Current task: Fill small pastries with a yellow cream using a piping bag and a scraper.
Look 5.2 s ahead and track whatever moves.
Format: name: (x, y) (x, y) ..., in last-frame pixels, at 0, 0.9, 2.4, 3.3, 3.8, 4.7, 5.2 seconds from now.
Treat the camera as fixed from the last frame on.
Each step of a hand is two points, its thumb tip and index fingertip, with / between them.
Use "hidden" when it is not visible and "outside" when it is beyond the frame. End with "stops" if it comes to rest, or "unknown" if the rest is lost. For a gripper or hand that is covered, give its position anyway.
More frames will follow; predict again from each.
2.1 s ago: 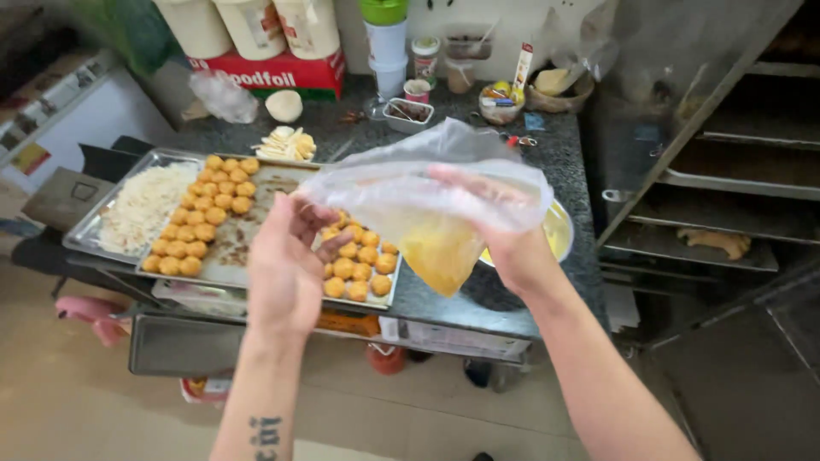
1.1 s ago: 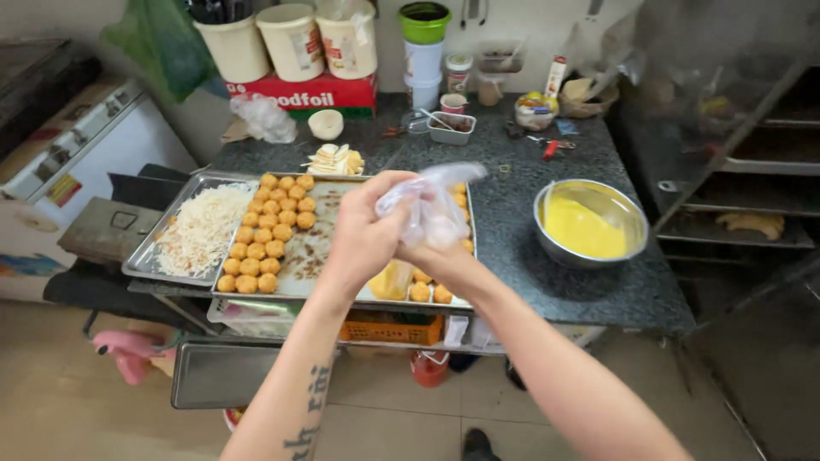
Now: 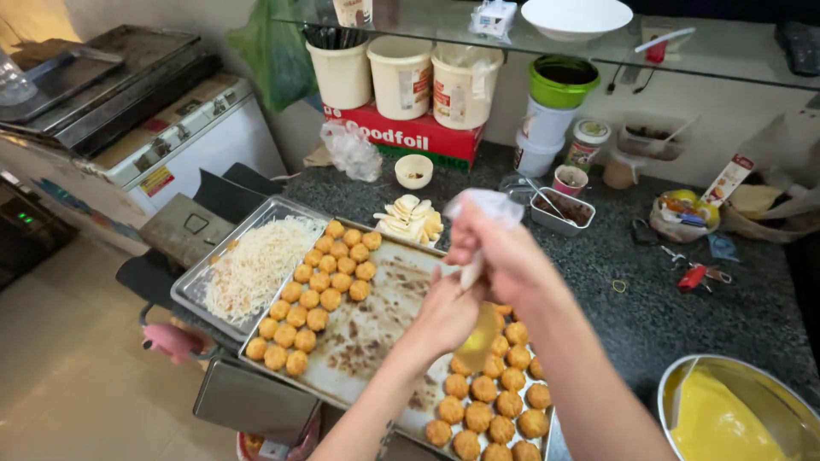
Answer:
piping bag with yellow cream: (477, 314) (339, 236) (231, 201) (214, 211) (195, 228) (353, 257) (369, 250)
small golden pastry puff: (359, 291) (359, 291) (359, 291) (359, 291) (361, 291) (478, 303) (467, 299)
left hand: (484, 283)/(493, 292) (353, 256)/(363, 214) (199, 157)/(221, 176) (158, 177)/(186, 187) (138, 192)/(165, 204) (301, 202)/(332, 229) (345, 220)/(371, 244)
right hand: (466, 194)/(468, 223) (327, 234)/(342, 208) (291, 220)/(289, 226) (344, 241)/(354, 238) (343, 295)/(362, 277) (485, 304)/(470, 277) (476, 298)/(457, 283)

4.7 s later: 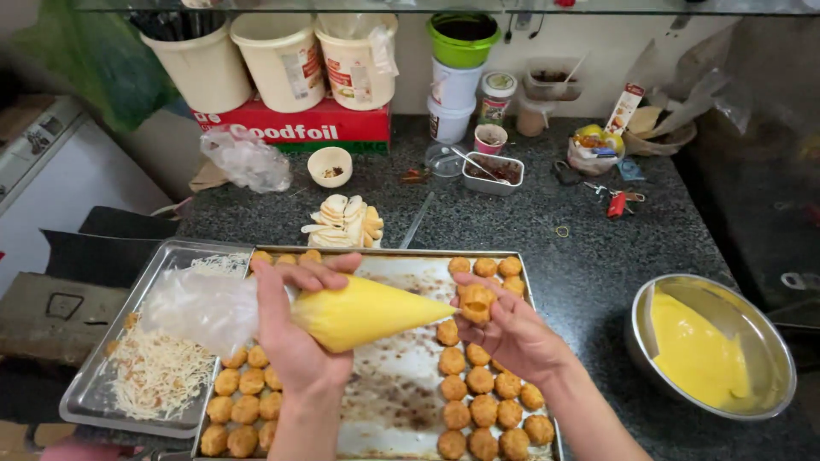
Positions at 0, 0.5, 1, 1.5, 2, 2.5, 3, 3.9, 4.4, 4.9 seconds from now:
piping bag with yellow cream: (346, 314) (377, 309) (350, 290) (340, 293) (326, 290) (247, 292) (192, 303) (150, 314) (238, 297) (304, 318)
small golden pastry puff: (475, 302) (457, 297) (427, 288) (419, 288) (423, 285) (456, 287) (432, 309) stops
small golden pastry puff: (305, 301) (305, 301) (305, 301) (305, 301) (305, 301) (305, 301) (305, 301) (329, 273) (381, 299) (397, 311)
left hand: (257, 269)/(309, 290) (338, 285)/(373, 298) (341, 259)/(361, 281) (328, 262)/(347, 289) (298, 257)/(330, 269) (149, 258)/(195, 271) (90, 279)/(134, 287) (56, 287)/(92, 298) (153, 258)/(203, 267) (288, 292)/(319, 308)
right hand: (493, 307)/(460, 278) (472, 297)/(442, 285) (445, 286)/(418, 280) (438, 287)/(410, 277) (441, 289)/(415, 268) (449, 293)/(458, 275) (422, 316)/(435, 288) (338, 281)/(333, 258) (397, 302)/(377, 283) (417, 315)/(391, 302)

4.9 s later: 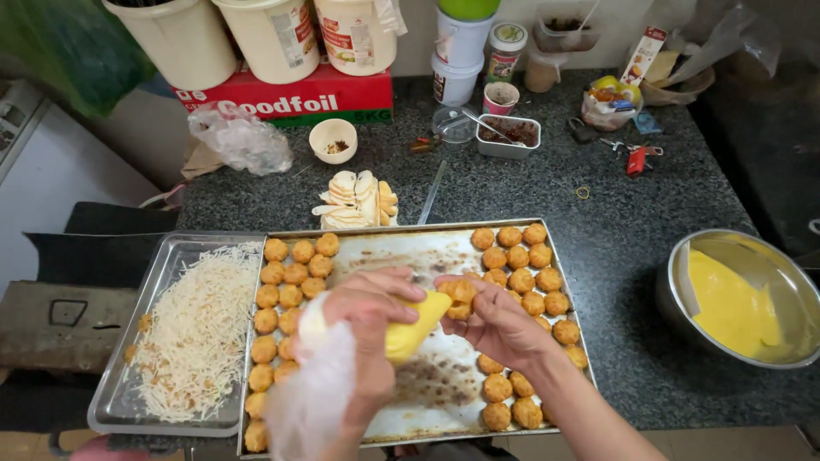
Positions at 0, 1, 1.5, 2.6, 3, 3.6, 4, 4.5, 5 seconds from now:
piping bag with yellow cream: (392, 332) (392, 314) (280, 293) (97, 338) (124, 329) (271, 289) (337, 294) (361, 313) (421, 348)
small golden pastry puff: (457, 298) (451, 283) (486, 237) (461, 260) stops
small golden pastry puff: (328, 245) (328, 245) (328, 245) (317, 244) (347, 228) (432, 237) (464, 263) (478, 276) (464, 291)
left hand: (375, 306)/(402, 315) (369, 294)/(391, 297) (164, 270)/(216, 263) outside/(13, 333) (1, 322)/(44, 321) (155, 261)/(204, 260) (216, 265)/(280, 262) (250, 285)/(318, 281) (402, 344)/(429, 342)
right hand: (477, 301)/(442, 285) (471, 283)/(436, 265) (485, 241)/(494, 224) (333, 255)/(311, 241) (345, 242)/(342, 219) (453, 234)/(424, 213) (488, 268)/(453, 240) (498, 281)/(456, 265) (481, 307)/(449, 277)

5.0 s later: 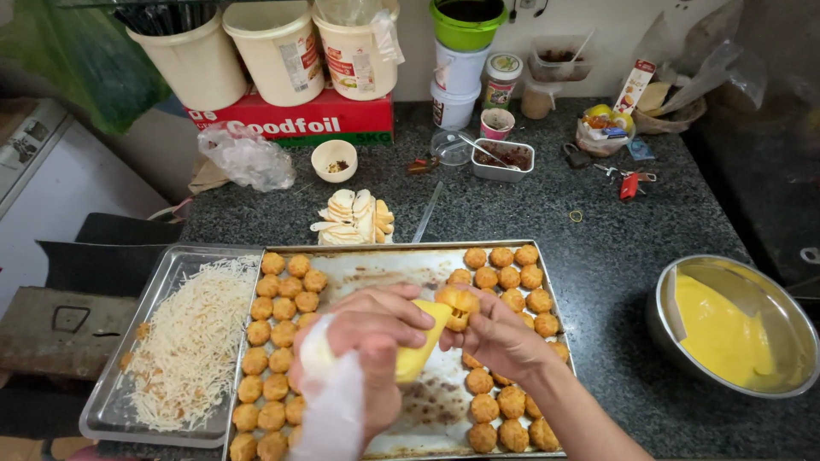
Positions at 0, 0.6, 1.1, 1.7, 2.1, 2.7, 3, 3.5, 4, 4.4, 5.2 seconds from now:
piping bag with yellow cream: (404, 348) (415, 337) (400, 335) (348, 315) (286, 299) (194, 321) (194, 321) (191, 322) (159, 339) (133, 357) (330, 377)
small golden pastry puff: (456, 307) (454, 301) (450, 303) (457, 293) (496, 252) (452, 247) (451, 252) (453, 259) stops
small golden pastry puff: (315, 280) (315, 280) (315, 280) (315, 280) (315, 280) (315, 280) (315, 280) (315, 280) (315, 280) (325, 267) (468, 330)
left hand: (384, 341)/(413, 345) (416, 319)/(420, 340) (394, 321)/(404, 341) (267, 281)/(319, 283) (180, 266)/(223, 270) (81, 298)/(129, 303) (87, 298)/(131, 304) (82, 301)/(124, 304) (46, 325)/(92, 320) (33, 343)/(70, 342) (207, 350)/(264, 349)
right hand: (471, 322)/(442, 293) (482, 290)/(441, 287) (475, 290)/(435, 289) (479, 287)/(441, 280) (499, 259)/(499, 241) (444, 255)/(459, 240) (443, 259)/(457, 241) (442, 264)/(455, 242) (337, 289)/(323, 263) (326, 280)/(322, 254) (492, 337)/(454, 309)

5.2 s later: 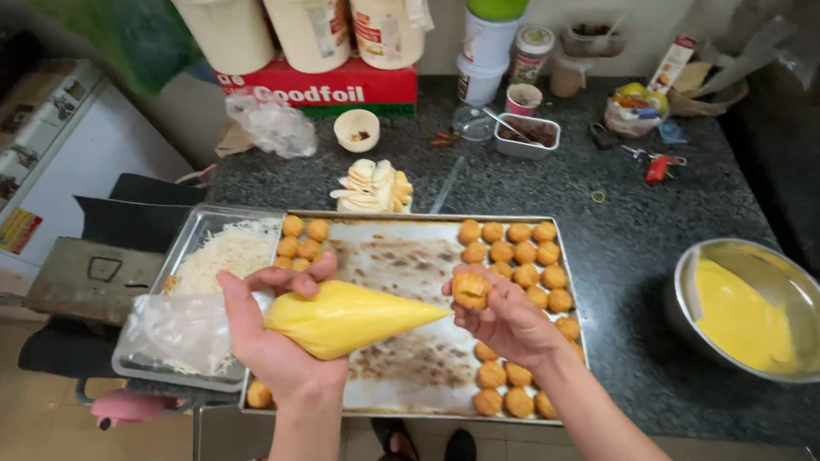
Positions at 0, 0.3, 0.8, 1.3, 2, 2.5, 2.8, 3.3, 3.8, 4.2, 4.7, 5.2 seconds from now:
piping bag with yellow cream: (333, 319) (390, 367) (379, 395) (314, 383) (310, 391) (248, 358) (241, 364) (167, 383) (111, 414) (161, 371) (212, 367) (221, 418)
small golden pastry puff: (470, 289) (481, 321) (441, 325) (413, 323) (414, 320) (473, 354) (458, 399) stops
small golden pastry puff: (307, 392) (307, 392) (307, 392) (307, 392) (307, 392) (307, 392) (307, 392) (307, 392) (317, 385) (375, 302) (379, 324) (368, 341)
left hand: (219, 284)/(272, 286) (286, 349)/(352, 331) (362, 406)/(386, 393) (265, 378)/(325, 376) (262, 383)/(325, 365) (123, 323)/(188, 319) (114, 334)/(180, 329) (23, 379)/(86, 360) outside/(26, 394) (37, 361)/(90, 342) (48, 364)/(136, 324) (123, 446)/(231, 391)
right hand: (493, 295)/(459, 270) (505, 325)/(464, 299) (462, 328)/(428, 304) (434, 329)/(403, 303) (435, 329)/(403, 299) (461, 369)/(469, 340) (454, 418)/(454, 385) (343, 378)/(349, 361) (310, 401)/(323, 363) (384, 299)/(377, 272) (395, 330)/(372, 294) (390, 343)/(364, 322)

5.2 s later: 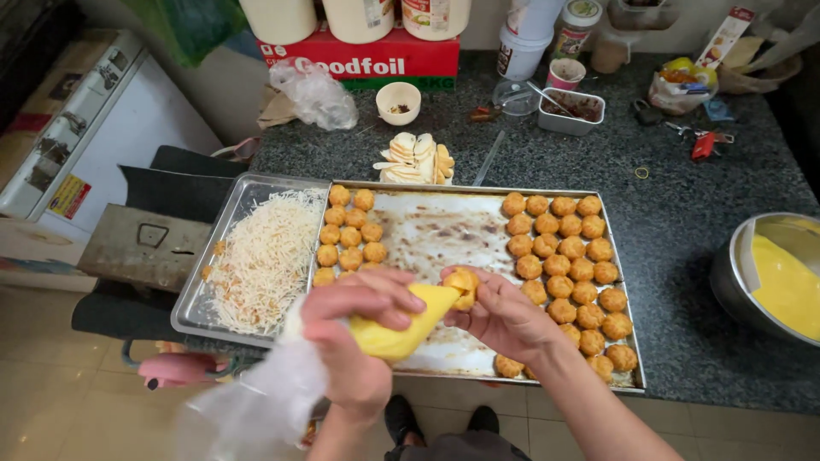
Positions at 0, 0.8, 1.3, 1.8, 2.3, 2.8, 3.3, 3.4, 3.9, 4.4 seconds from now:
piping bag with yellow cream: (387, 323) (420, 326) (387, 319) (336, 307) (281, 349) (176, 367) (194, 329) (207, 319) (289, 301) (331, 312)
small golden pastry puff: (460, 288) (461, 290) (470, 282) (520, 320) (510, 328) (500, 336) (500, 336) hidden hidden hidden
small golden pastry puff: (370, 327) (370, 327) (370, 327) (370, 327) (370, 327) (364, 321) (384, 282) (380, 284) (422, 280) (417, 284)
left hand: (316, 336)/(385, 304) (390, 336)/(427, 330) (309, 315)/(370, 278) (214, 283)/(267, 269) (172, 354)/(213, 331) (50, 378)/(99, 351) (81, 316)/(126, 300) (95, 302)/(139, 288) (165, 296)/(235, 262) (278, 326)/(335, 299)
right hand: (478, 291)/(447, 275) (482, 293)/(447, 273) (486, 290)/(454, 261) (519, 330)/(518, 308) (477, 308)/(478, 295) (365, 333)/(368, 306) (394, 295)/(383, 266) (391, 302)/(377, 268) (431, 287)/(408, 259) (433, 289)/(405, 272)

